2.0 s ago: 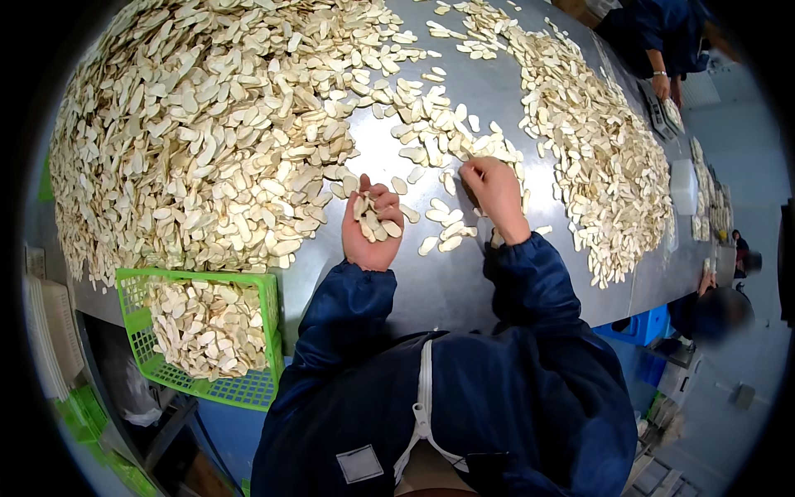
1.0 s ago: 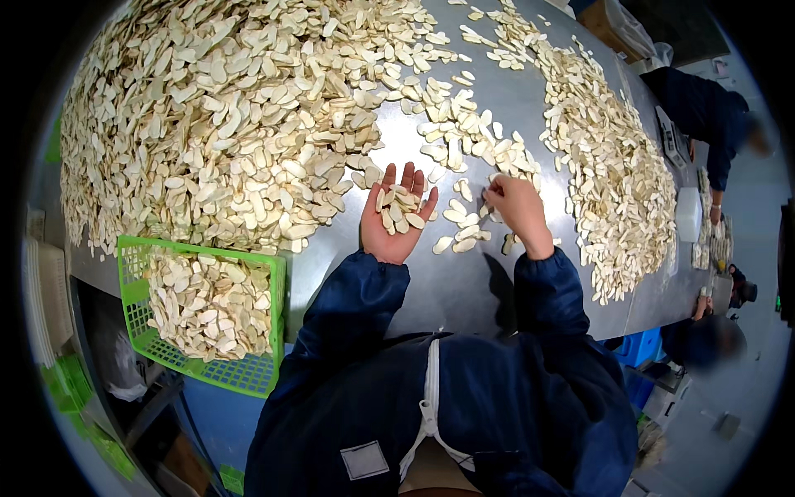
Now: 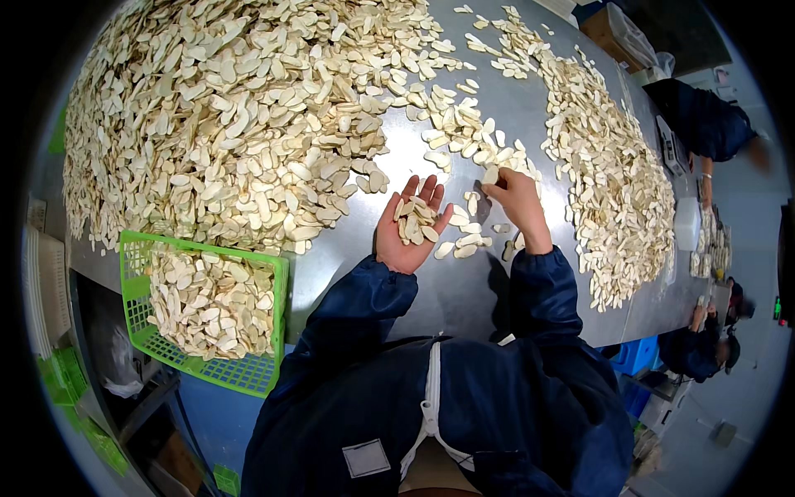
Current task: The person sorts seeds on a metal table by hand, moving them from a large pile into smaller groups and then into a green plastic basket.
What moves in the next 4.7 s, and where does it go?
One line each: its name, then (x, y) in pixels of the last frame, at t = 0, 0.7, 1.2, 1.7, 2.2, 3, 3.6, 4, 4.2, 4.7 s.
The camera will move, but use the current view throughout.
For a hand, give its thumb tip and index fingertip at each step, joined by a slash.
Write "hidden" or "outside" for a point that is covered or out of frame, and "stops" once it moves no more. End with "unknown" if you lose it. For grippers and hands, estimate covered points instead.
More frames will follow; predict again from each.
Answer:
handful of pale seed slices: (416, 220) (402, 214) (393, 209) (396, 211) (393, 207) (392, 200) (398, 200) (395, 202) (388, 205) (394, 218)
left hand: (398, 193)/(412, 179) (382, 187)/(395, 170) (375, 183)/(383, 168) (375, 186)/(386, 169) (371, 183)/(378, 165) (366, 181)/(373, 157) (374, 180)/(382, 157) (375, 179)/(383, 159) (370, 180)/(377, 162) (378, 189)/(386, 176)
right hand: (487, 190)/(493, 186) (470, 164)/(465, 148) (454, 133)/(456, 132) (437, 153)/(435, 144) (463, 115)/(465, 115) (417, 85)/(417, 88) (394, 84)/(393, 84) (484, 60)/(472, 64) (445, 115)/(433, 121) (505, 223)/(502, 206)

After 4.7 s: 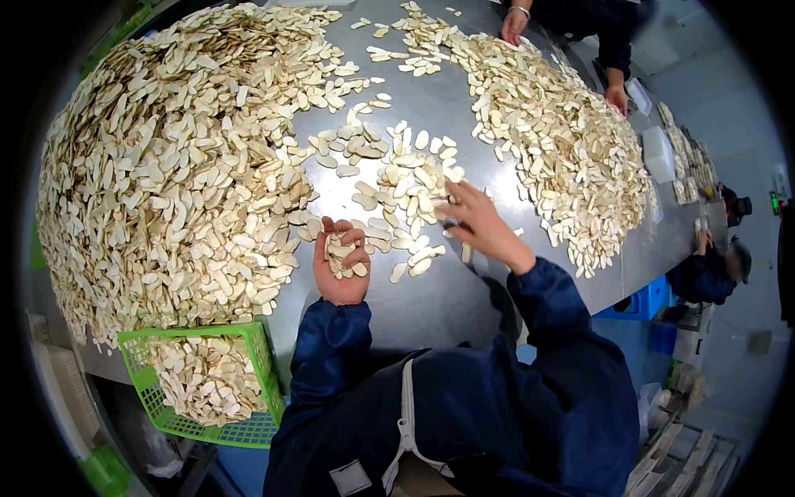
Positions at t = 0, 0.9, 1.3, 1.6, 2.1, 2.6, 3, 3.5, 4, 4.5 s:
handful of pale seed slices: (344, 255) (344, 256) (355, 258) (367, 261) (369, 259) (327, 255) (326, 253) (325, 252) (315, 259) (324, 256)
left hand: (322, 232)/(323, 219) (320, 232)/(322, 218) (334, 233)/(337, 219) (346, 234)/(354, 221) (346, 233)/(355, 219) (300, 234)/(299, 223) (296, 234)/(297, 222) (297, 234)/(298, 221) (285, 243)/(283, 233) (291, 240)/(289, 231)
right hand: (457, 224)/(449, 208) (457, 197)/(459, 197) (450, 208)/(453, 204) (450, 205)/(450, 203) (503, 190)/(501, 184) (488, 201)/(490, 185) (471, 217)/(466, 203) (413, 190)/(413, 164) (384, 270)/(378, 237) (455, 198)/(449, 184)

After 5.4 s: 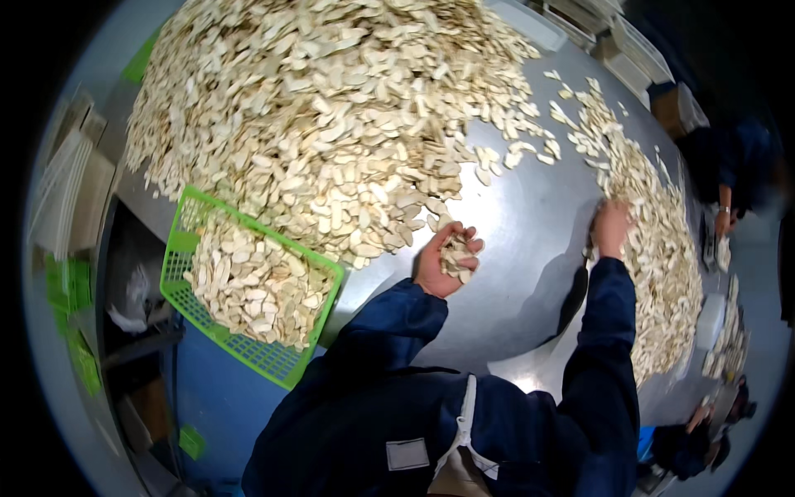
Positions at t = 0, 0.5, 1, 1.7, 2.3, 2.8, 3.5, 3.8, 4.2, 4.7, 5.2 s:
handful of pale seed slices: (456, 256) (498, 345) (496, 316) (430, 251) (435, 254) (432, 254) (435, 255) (444, 262) (469, 289) (476, 292) (474, 295)
left hand: (449, 225)/(455, 233) (516, 318)/(524, 334) (506, 286)/(510, 299) (419, 221)/(421, 222) (421, 222)/(425, 223) (423, 223)/(426, 224) (424, 223)/(427, 224) (437, 230)/(440, 231) (469, 257)/(477, 259) (478, 263)/(490, 260) (476, 262)/(489, 255)
right hand: (599, 203)/(603, 195) (354, 249)/(333, 231) (530, 195)/(528, 176) (505, 229)/(514, 207) (581, 257)/(580, 241) (529, 267)/(535, 259) (552, 248)/(556, 249) (554, 252)/(558, 253) (540, 261)/(546, 262) (550, 252)/(552, 247) (530, 256)/(529, 252)

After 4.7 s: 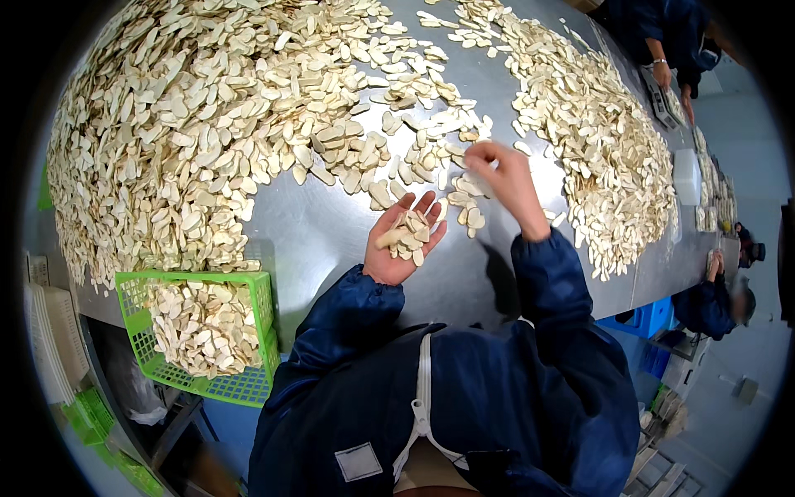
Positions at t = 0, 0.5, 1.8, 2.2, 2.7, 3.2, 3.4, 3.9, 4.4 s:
pale oval seed slice: hidden hidden hidden hidden hidden (494, 234) (489, 246) (477, 277) (531, 238)
left hand: (397, 205)/(408, 196) (394, 204)/(405, 192) (172, 375)/(164, 354) (296, 264)/(291, 240) (423, 224)/(422, 208) (432, 216)/(422, 205) (425, 216)/(417, 212) (444, 200)/(434, 195) (494, 199)/(485, 190)
right hand: (471, 161)/(473, 155) (448, 174)/(447, 171) (514, 194)/(507, 187) (489, 229)/(489, 214) (523, 209)/(526, 198) (501, 224)/(499, 210) (480, 246)/(467, 235) (462, 256)/(444, 257) (531, 212)/(520, 199)

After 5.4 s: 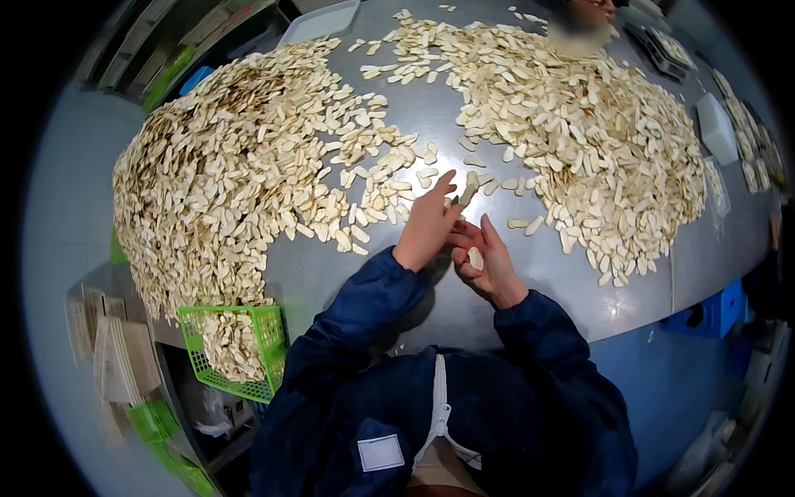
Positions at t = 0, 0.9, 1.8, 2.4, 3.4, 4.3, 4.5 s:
pale oval seed slice: (476, 258) (531, 212) (480, 226) (438, 256) (429, 265) (431, 293) (429, 289)
left hand: (456, 205)/(454, 181) (375, 227)/(369, 209) (461, 169)/(462, 143) (386, 137)/(384, 121) (394, 174)/(385, 159) (363, 258)/(340, 232) (395, 187)/(391, 172)
right hand: (481, 217)/(449, 223) (523, 181)/(510, 170) (466, 199)/(454, 197) (419, 248)/(400, 236) (411, 251)/(395, 243) (403, 293)/(385, 295) (405, 284)/(388, 284)

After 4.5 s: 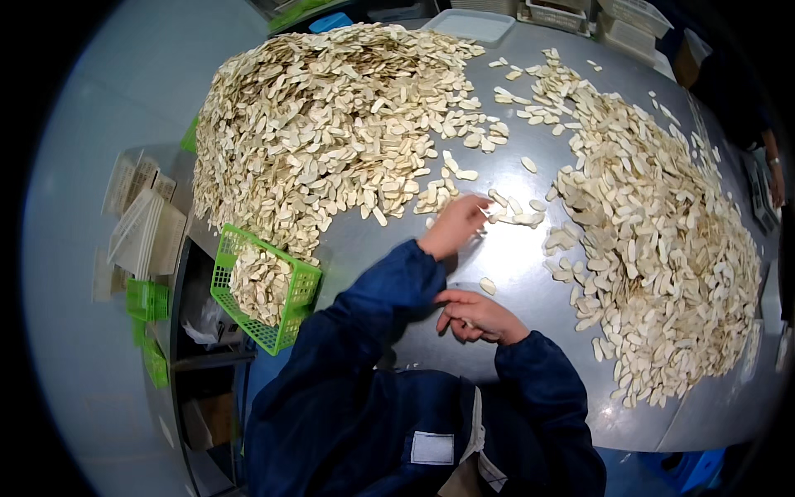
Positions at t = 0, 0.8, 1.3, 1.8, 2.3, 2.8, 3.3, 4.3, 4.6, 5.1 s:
pale oval seed slice: (470, 324) (498, 285) (477, 305) (557, 278) (519, 289) (526, 284) (508, 311) hidden hidden hidden
left hand: (485, 217)/(488, 201) (432, 199)/(434, 188) (450, 221)/(458, 202) (383, 197)/(374, 178) (406, 204)/(411, 184) (432, 247)/(434, 225) (391, 257)/(394, 260) (439, 306)/(434, 294) (455, 298)/(458, 276) (473, 389)/(497, 378)
right hand: (452, 309)/(435, 302) (496, 254)/(476, 249) (459, 288)/(447, 269) (556, 248)/(555, 226) (509, 264)/(499, 248) (515, 260)/(505, 247) (490, 290)/(471, 277) (502, 268)/(491, 256) (512, 264)/(502, 252) (539, 253)/(531, 241)

